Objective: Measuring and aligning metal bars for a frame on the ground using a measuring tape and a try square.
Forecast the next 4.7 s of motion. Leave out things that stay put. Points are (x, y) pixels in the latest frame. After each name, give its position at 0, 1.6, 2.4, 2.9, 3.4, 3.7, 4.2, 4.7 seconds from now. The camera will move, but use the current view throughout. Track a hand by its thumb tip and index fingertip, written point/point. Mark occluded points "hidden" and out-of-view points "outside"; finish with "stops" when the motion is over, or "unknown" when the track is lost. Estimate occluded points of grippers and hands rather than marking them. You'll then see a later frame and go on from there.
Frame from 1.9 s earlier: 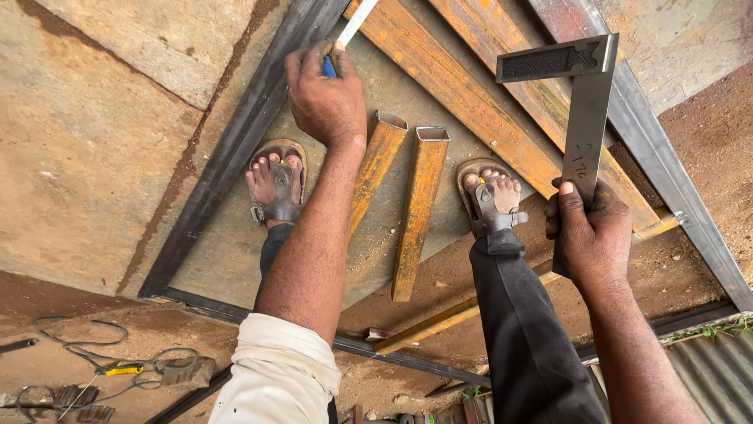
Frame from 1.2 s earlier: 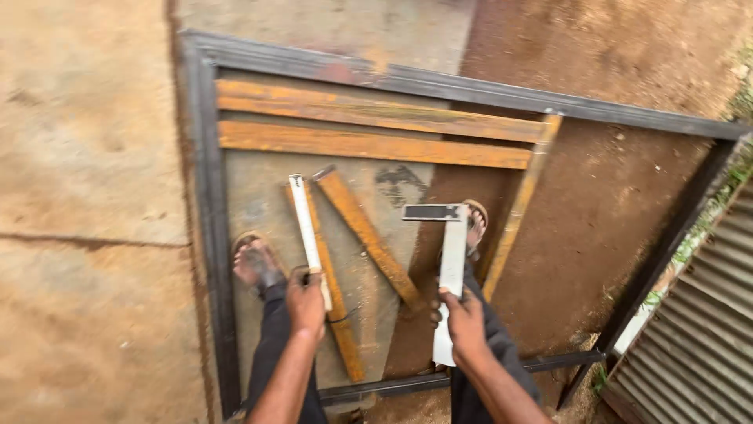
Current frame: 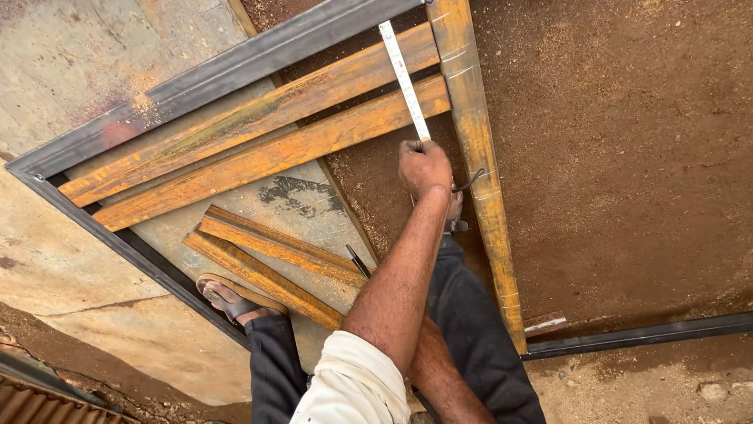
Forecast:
blue and white tape measure: (424, 148) (442, 181) (314, 372) (260, 371) (218, 375) (197, 376) (189, 377) (201, 375)
steel try square with black handle: (359, 264) hidden (351, 298) (320, 286) (213, 362) (196, 369) (187, 367) (199, 365)
left hand: (427, 146)/(425, 151) (444, 177)/(441, 181) (298, 343)/(311, 338) (268, 367)/(269, 364) (223, 365)/(232, 367) (206, 365)/(209, 371) (195, 364)/(202, 358) (210, 362)/(214, 367)

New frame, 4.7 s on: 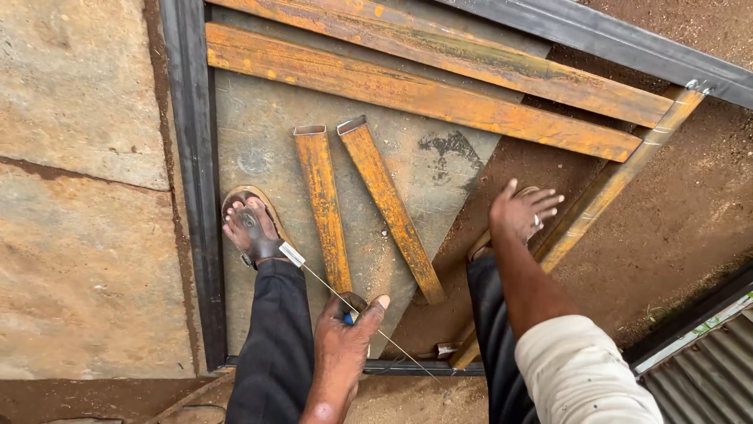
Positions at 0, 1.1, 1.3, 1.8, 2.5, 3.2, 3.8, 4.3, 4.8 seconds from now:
blue and white tape measure: (351, 318) (324, 352) (326, 354) (305, 345) (273, 331) (323, 333) (381, 338) (370, 341) (327, 388)
steel try square with black handle: (347, 304) (301, 313) (310, 316) (291, 309) (260, 298) (308, 299) (380, 304) (363, 310) (296, 357)
rusty orange metal tube: (326, 221) (326, 221) (326, 221) (326, 221) (326, 221) (497, 296) (574, 311) (676, 330) (401, 262)
rusty orange metal tube: (391, 210) (306, 135) (175, 122) (41, 103) outside stops
left hand: (384, 303)/(370, 311) (320, 302)/(321, 295) (320, 307)/(328, 313) (327, 310)/(350, 321) (287, 304)/(283, 312) (352, 318)/(325, 312) (411, 321)/(387, 320) (402, 326)/(383, 328) (349, 365)/(333, 364)
right hand: (507, 175)/(548, 179) (306, 166)/(316, 108) (142, 133)/(112, 51) (58, 106)/outside (330, 208)/(359, 182) (504, 303)/(555, 287) unknown

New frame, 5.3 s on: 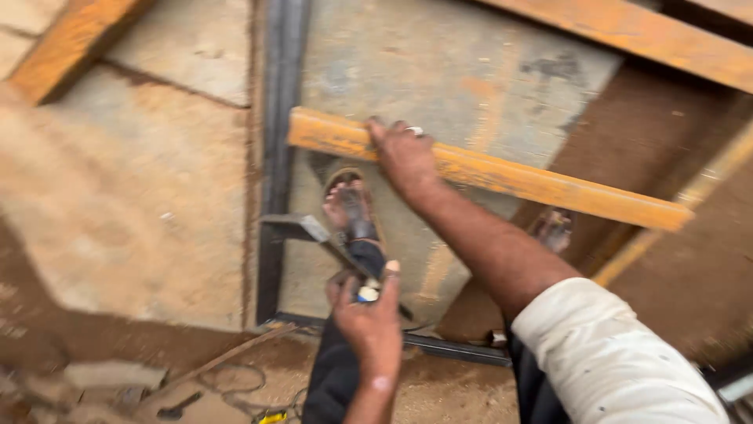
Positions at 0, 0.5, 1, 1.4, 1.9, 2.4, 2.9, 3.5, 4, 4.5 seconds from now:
blue and white tape measure: (368, 293) (356, 290) (368, 289) (388, 293) (434, 298) (440, 303) (456, 309) (457, 307) (463, 303) (494, 347)
steel try square with black handle: (341, 253) (335, 253) (345, 250) (367, 257) (422, 264) (429, 267) (446, 273) (449, 274) (457, 273) (472, 312)
rusty orange metal tube: (488, 172) (482, 158) (481, 159) (435, 157) (447, 160) (456, 160) (486, 170) (487, 166) (483, 214) (444, 266)
left hand: (393, 274)/(372, 275) (384, 267)/(372, 270) (396, 266)/(377, 266) (417, 277)/(402, 269) (460, 281)/(442, 281) (465, 290)/(445, 285) (485, 295)/(467, 291) (485, 295)/(469, 292) (492, 296)/(471, 290) (502, 306)/(478, 288)
right hand: (390, 149)/(377, 120) (386, 140)/(382, 118) (380, 149)/(378, 107) (559, 207)/(602, 175) (604, 206)/(602, 179) (598, 204)/(601, 175) (588, 215)/(603, 180) (587, 211)/(598, 171) (591, 275)/(606, 244) (603, 419)/(601, 346)

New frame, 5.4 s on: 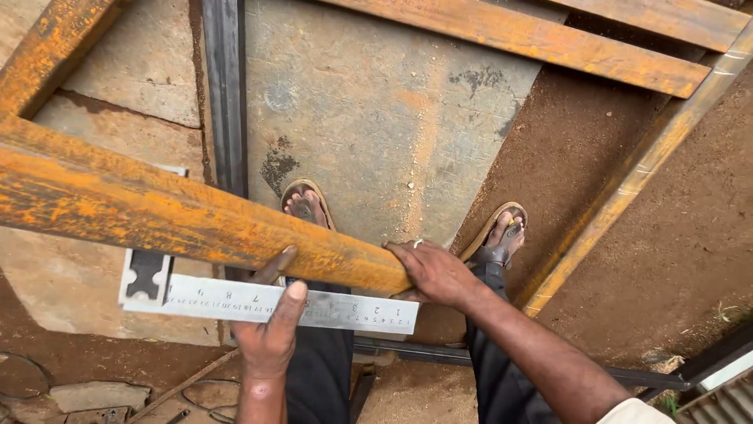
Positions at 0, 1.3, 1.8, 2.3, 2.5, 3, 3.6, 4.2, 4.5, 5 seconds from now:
steel try square with black handle: (235, 300) (219, 291) (250, 301) (261, 300) (261, 302) (265, 303) (263, 294) (276, 310) (299, 313) (367, 299)
rusty orange metal tube: (200, 224) (223, 229) (268, 219) (274, 216) (265, 197) (270, 191) (286, 232) (295, 244) (319, 243) (384, 246)
left hand: (301, 289)/(290, 258) (273, 286)/(272, 274) (314, 296)/(310, 285) (316, 298)/(314, 286) (317, 301)/(315, 290) (321, 302)/(320, 292) (319, 297)/(314, 288) (334, 306)/(327, 301) (355, 314)/(351, 305) (407, 289)/(403, 277)
right hand: (400, 292)/(389, 244) (402, 242)/(389, 215) (434, 344)/(430, 337) (393, 95)/(416, 54) (484, 104)/(526, 103) (521, 132)/(554, 140) (408, 281)/(390, 264) (440, 339)/(431, 331) (430, 274)/(415, 252) (501, 340)/(483, 322)

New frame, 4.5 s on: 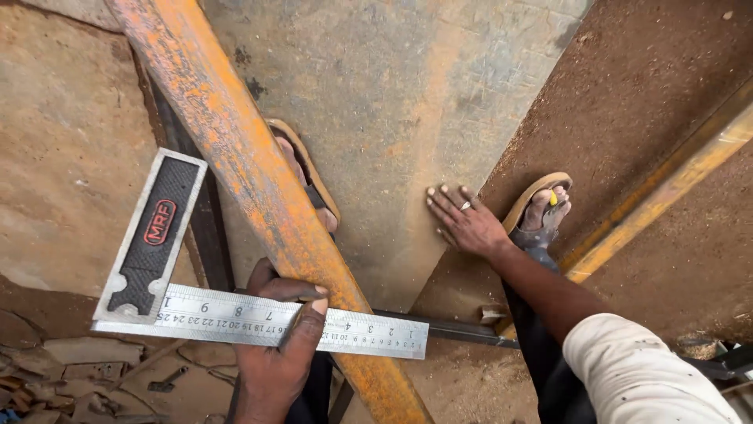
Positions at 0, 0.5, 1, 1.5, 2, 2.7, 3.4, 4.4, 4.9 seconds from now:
blue and white tape measure: hidden hidden (524, 288) (526, 306) (529, 299) (513, 285) hidden (399, 156) (362, 212)
steel try square with black handle: (224, 316) (339, 282) (477, 254) (488, 287) (492, 278) (472, 260) (444, 212) (442, 193) (442, 193)
rusty orange metal tube: (271, 206) (367, 211) (476, 208) (493, 82) (477, 57) (498, 47) (502, 47) (517, 46) (517, 88)
left hand: (322, 311)/(317, 297) (400, 278)/(395, 260) (519, 250)/(508, 231) (527, 312)/(533, 296) (528, 307)/(531, 297) (514, 285)/(521, 278) (463, 257)/(448, 252) (420, 160)/(403, 150) (373, 223)/(362, 187)
right hand: (440, 245)/(423, 218) (528, 338)/(505, 311) (642, 350)/(653, 266) (688, 179)/(687, 99) (653, 154)/(649, 82) (663, 126)/(658, 70) (654, 128)/(657, 70) (662, 146)/(726, 102) (610, 197)/(689, 177)

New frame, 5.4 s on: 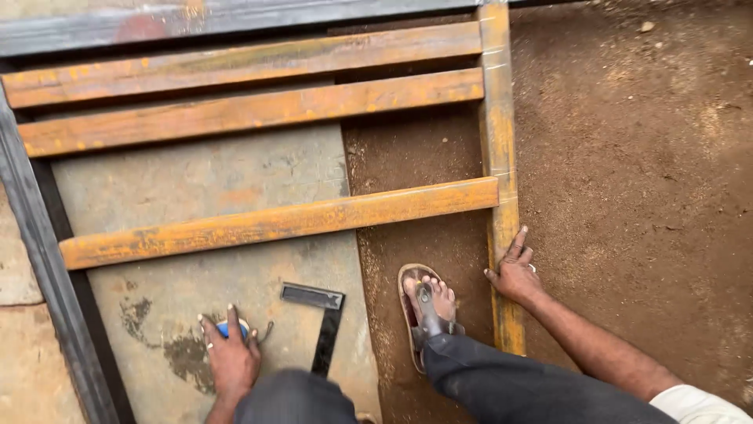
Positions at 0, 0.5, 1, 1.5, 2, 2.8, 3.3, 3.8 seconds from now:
blue and white tape measure: (233, 331) (230, 323) (346, 290) (382, 298) (467, 279) (474, 296) (483, 281) (489, 279)
rusty orange metal tube: (282, 221) (282, 221) (282, 221) (282, 221) (282, 221) (292, 222) (346, 229) (338, 235)
left hand: (253, 331)/(229, 306) (254, 331)/(229, 303) (362, 306)/(349, 268) (375, 296)/(364, 271) (283, 247)/(275, 228) (315, 242)/(318, 204) (317, 254)/(324, 222) (321, 261)/(323, 226)
right hand: (486, 273)/(525, 231) (482, 266)/(527, 232) (418, 286)/(413, 258) (380, 308)/(375, 273) (459, 287)/(457, 263) (467, 306)/(470, 279) (472, 284)/(475, 263) (478, 280)/(480, 261)

